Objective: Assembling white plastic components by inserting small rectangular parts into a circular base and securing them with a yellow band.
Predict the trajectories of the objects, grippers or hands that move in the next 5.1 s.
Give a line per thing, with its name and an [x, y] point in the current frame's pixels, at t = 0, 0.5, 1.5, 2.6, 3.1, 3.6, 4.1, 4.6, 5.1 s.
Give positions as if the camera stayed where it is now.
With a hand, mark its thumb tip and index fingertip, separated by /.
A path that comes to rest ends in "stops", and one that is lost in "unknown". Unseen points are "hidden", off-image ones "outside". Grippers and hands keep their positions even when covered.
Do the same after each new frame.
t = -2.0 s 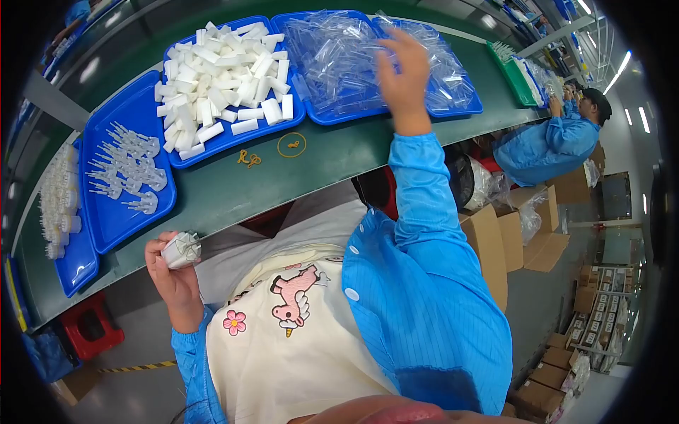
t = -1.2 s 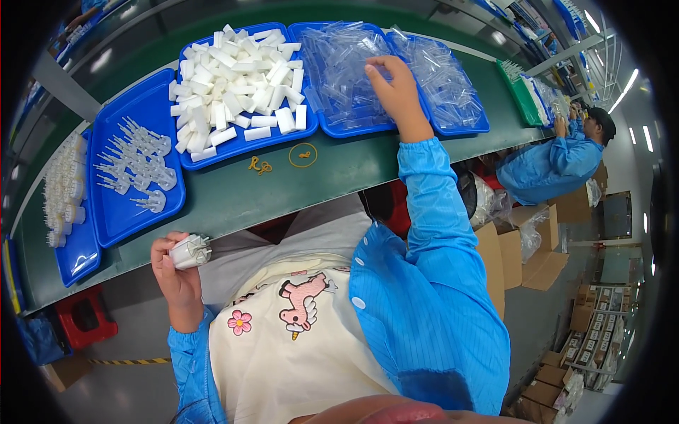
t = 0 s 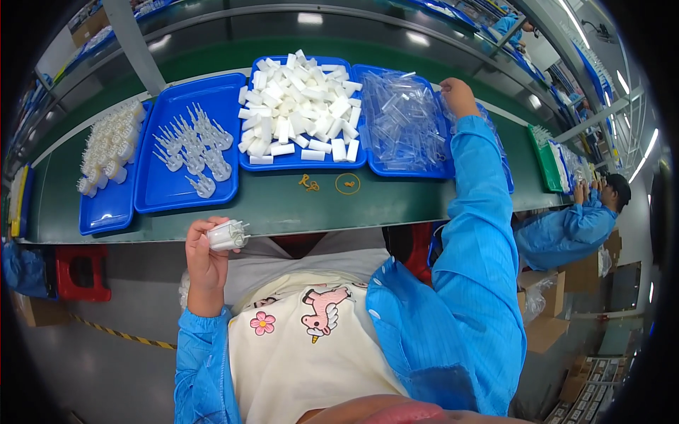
white cylindrical assembly of blocks on a round base: [226, 235] [221, 236] [224, 228] [239, 230] [288, 263] [290, 256] [288, 250] [290, 254] [288, 257]
clear plastic sleeve: hidden hidden hidden [455, 188] [349, 233] [329, 242] [325, 239] [322, 243] [320, 246]
left hand: [200, 238]/[211, 226] [194, 237]/[205, 224] [197, 228]/[210, 219] [214, 232]/[225, 220] [273, 271]/[277, 243] [274, 272]/[277, 248] [277, 268]/[274, 247] [279, 279]/[288, 254] [281, 282]/[290, 254]
right hand: [443, 93]/[441, 85] [502, 132]/[507, 121] [467, 144]/[474, 133] [461, 186]/[465, 176] [360, 236]/[364, 222] [343, 245]/[339, 226] [334, 247]/[333, 226] [331, 247]/[331, 228] [327, 256]/[332, 236]

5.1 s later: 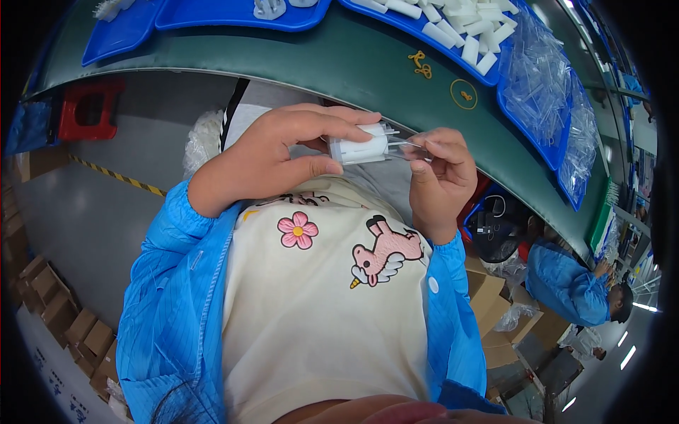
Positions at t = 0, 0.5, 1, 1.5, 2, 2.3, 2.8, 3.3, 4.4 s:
white cylindrical assembly of blocks on a round base: [361, 144] [353, 148] [356, 145] [357, 144] [319, 101] [292, 113] [338, 137] [279, 166] [273, 104]
yellow rubber band loop: [464, 93] [464, 93] [464, 93] [464, 93] [464, 93] [438, 103] [371, 132] [334, 174] [327, 147]
clear plastic sleeve: [404, 149] [391, 157] [382, 146] [372, 149] hidden hidden hidden hidden hidden
left hand: [334, 174]/[365, 142] [325, 171]/[353, 144] [339, 184]/[358, 142] [337, 191]/[356, 138] [319, 142]/[311, 44] [311, 156]/[311, 81] [344, 171]/[360, 128] [271, 216]/[293, 183] [303, 157]/[315, 120]
right hand: [406, 167]/[427, 147] [399, 175]/[412, 151] [384, 151]/[410, 121] [361, 165]/[389, 126] [465, 112]/[474, 104] [443, 87]/[455, 85] [382, 129]/[388, 127] [361, 186]/[366, 186] [378, 196]/[367, 203]

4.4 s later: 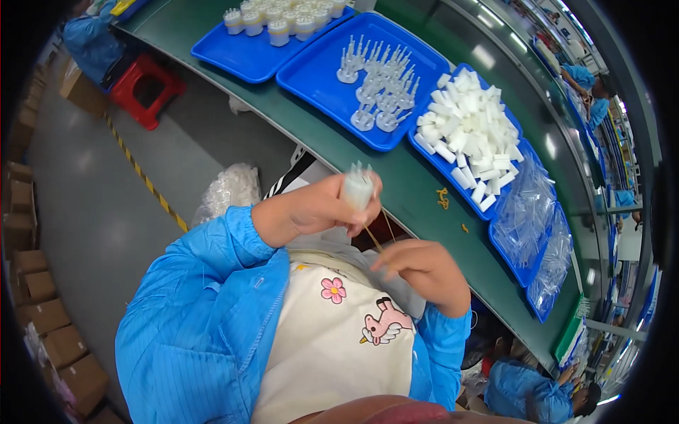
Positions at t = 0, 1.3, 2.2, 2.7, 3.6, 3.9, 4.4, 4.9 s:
white cylindrical assembly of blocks on a round base: [358, 189] [288, 29] hidden hidden hidden hidden hidden hidden
round plastic base with pins: hidden [348, 63] [353, 66] [308, 42] [380, 206] [384, 214] [384, 212] [370, 196]
white rectangular plastic block: hidden hidden hidden hidden [436, 221] [426, 230] [396, 221] [378, 203]
left hand: [367, 232]/[377, 212] [296, 41]/[294, 22] [352, 82]/[350, 64] [318, 59]/[321, 37] [370, 223]/[382, 191] [374, 232]/[386, 201] [377, 231]/[388, 203] [365, 211]/[372, 182]
right hand: [399, 276]/[391, 278] [349, 262]/[348, 254] [382, 251]/[381, 246] [481, 185]/[490, 174] [445, 228]/[447, 217] [431, 238]/[434, 228] [409, 234]/[410, 221] [449, 206]/[462, 191]

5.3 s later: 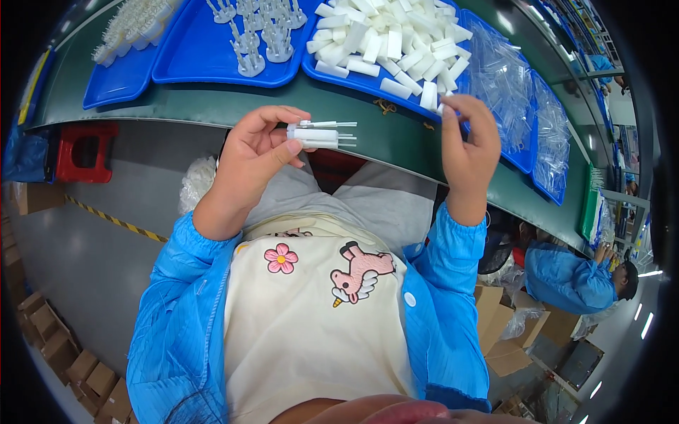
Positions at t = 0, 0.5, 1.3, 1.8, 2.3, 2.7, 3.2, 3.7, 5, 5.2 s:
round plastic base with pins: [307, 135] [303, 138] [303, 140] [313, 136] [311, 135] [318, 135] [333, 153] [303, 133] [325, 152] [327, 154]
white rectangular plastic block: [316, 139] [313, 143] [312, 145] [323, 143] [321, 144] [332, 145] hidden hidden hidden hidden
white rectangular plastic block: hidden hidden [396, 90] [396, 90] [395, 90] [417, 95] [346, 154] [307, 128] hidden hidden
white rectangular plastic block: hidden hidden hidden hidden [360, 69] [360, 69] [360, 69] [359, 73] [379, 141] [354, 153]
left hand: [297, 145]/[297, 118] [291, 143]/[295, 117] [292, 145]/[295, 121] [302, 146]/[305, 116] [298, 143]/[299, 120] [307, 145]/[312, 110] [322, 168]/[329, 135] [290, 143]/[293, 111] [316, 168]/[320, 136] [320, 171]/[323, 139]
right hand: [442, 117]/[445, 103] [366, 158]/[372, 115] [417, 151]/[426, 138] [421, 116]/[422, 104] [404, 97]/[402, 84] [432, 106]/[432, 98] [360, 168]/[361, 151] [369, 85]/[371, 67] [396, 133]/[387, 138] [374, 139]/[371, 146]

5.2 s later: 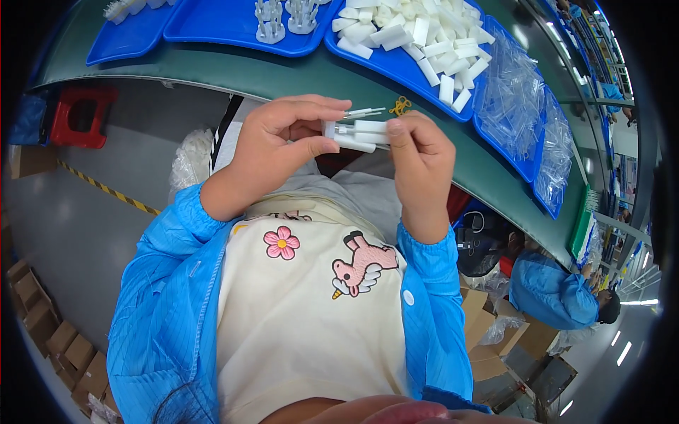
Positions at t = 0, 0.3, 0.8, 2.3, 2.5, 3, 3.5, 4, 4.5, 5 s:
round plastic base with pins: [341, 130] [334, 121] [323, 112] [334, 116] [326, 111] [325, 107] [336, 114] [344, 122] [346, 126] [334, 122]
white rectangular plastic block: [371, 131] [346, 115] hidden hidden hidden hidden hidden hidden hidden hidden
white rectangular plastic block: hidden hidden [392, 32] [344, 109] hidden hidden hidden hidden hidden hidden
white rectangular plastic block: hidden hidden hidden hidden hidden hidden [419, 96] [411, 119] [356, 128] hidden
left hand: [332, 147]/[340, 114] [324, 137]/[329, 107] [309, 126]/[317, 94] [323, 137]/[333, 103] [312, 130]/[320, 92] [311, 125]/[317, 95] [321, 132]/[334, 95] [329, 142]/[345, 105] [327, 150]/[347, 116] [317, 139]/[328, 98]
right hand: [392, 122]/[387, 129] [403, 87]/[410, 86] [405, 41]/[406, 28] [410, 85]/[416, 77] [402, 85]/[409, 68] [414, 87]/[412, 71] [430, 99]/[424, 87] [428, 110]/[419, 123] [377, 123]/[379, 126] [504, 109]/[518, 99]

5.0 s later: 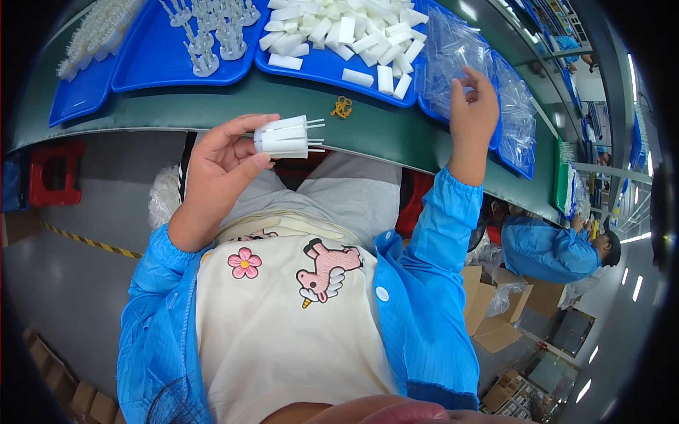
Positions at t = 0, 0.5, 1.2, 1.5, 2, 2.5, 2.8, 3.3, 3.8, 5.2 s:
round plastic base with pins: [277, 139] [285, 140] [289, 150] [290, 150] [281, 165] [282, 155] [281, 166] [279, 168] [274, 165] [281, 153]
clear plastic sleeve: hidden [382, 121] [346, 143] [340, 144] [328, 156] [329, 145] [311, 145] [295, 156] [287, 163] [297, 165]
left hand: [264, 159]/[266, 117] [275, 158]/[280, 117] [278, 174]/[287, 133] [280, 178]/[288, 135] [270, 189]/[287, 153] [279, 183]/[292, 147] [279, 194]/[286, 151] [284, 205]/[285, 161] [278, 209]/[278, 149] [273, 182]/[278, 143]
right hand: [453, 84]/[466, 70] [392, 139]/[400, 122] [366, 154]/[368, 133] [354, 158]/[355, 140] [343, 164]/[341, 146] [336, 154]/[340, 129] [330, 148]/[335, 120] [306, 149]/[317, 110] [279, 179]/[285, 129] [383, 111]/[374, 116]

